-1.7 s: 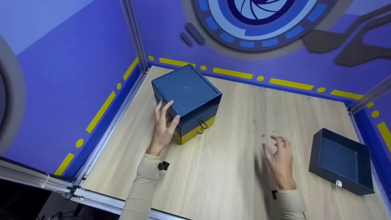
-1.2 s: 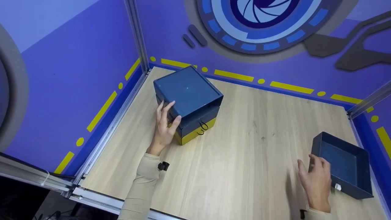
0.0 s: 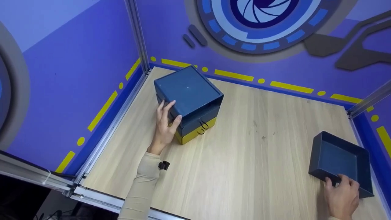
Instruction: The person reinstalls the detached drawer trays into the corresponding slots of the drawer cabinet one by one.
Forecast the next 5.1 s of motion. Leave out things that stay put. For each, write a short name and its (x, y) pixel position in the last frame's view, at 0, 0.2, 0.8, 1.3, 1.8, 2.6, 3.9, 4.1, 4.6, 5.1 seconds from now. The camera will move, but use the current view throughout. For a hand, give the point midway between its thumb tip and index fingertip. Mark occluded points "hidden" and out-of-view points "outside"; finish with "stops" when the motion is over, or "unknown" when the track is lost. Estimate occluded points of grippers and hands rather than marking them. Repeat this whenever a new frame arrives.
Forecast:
dark blue drawer tray with white handle: (340, 163) (340, 164) (336, 160) (315, 146) (288, 139) (252, 130) (222, 133) (220, 133) (218, 131) (215, 128)
right hand: (335, 180) (334, 180) (332, 178) (313, 169) (290, 164) (258, 157) (232, 162) (231, 162) (228, 159) (226, 155)

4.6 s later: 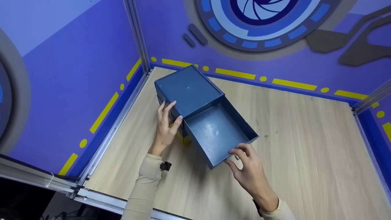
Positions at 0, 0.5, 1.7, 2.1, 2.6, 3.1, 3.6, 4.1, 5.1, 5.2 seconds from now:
dark blue drawer tray with white handle: (219, 131) (216, 129) (215, 128) (215, 127) (214, 125) (213, 123) (211, 121) (210, 119) (207, 116) (207, 116)
right hand: (230, 159) (227, 155) (228, 154) (227, 153) (225, 149) (222, 144) (217, 138) (215, 134) (209, 125) (208, 124)

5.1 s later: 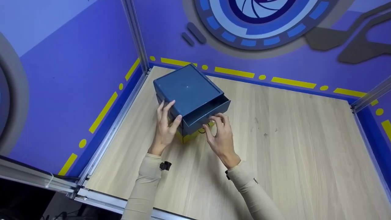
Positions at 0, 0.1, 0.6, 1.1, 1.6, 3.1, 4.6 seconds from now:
dark blue drawer tray with white handle: (206, 116) (206, 115) (204, 113) (202, 112) (202, 112) (202, 113) (214, 120)
blue and yellow drawer cabinet: (188, 99) (188, 99) (188, 99) (188, 99) (188, 99) (188, 99) (206, 105)
left hand: (180, 111) (180, 111) (180, 111) (180, 111) (180, 111) (180, 112) (193, 115)
right hand: (208, 124) (207, 123) (204, 120) (202, 117) (202, 118) (222, 94) (234, 102)

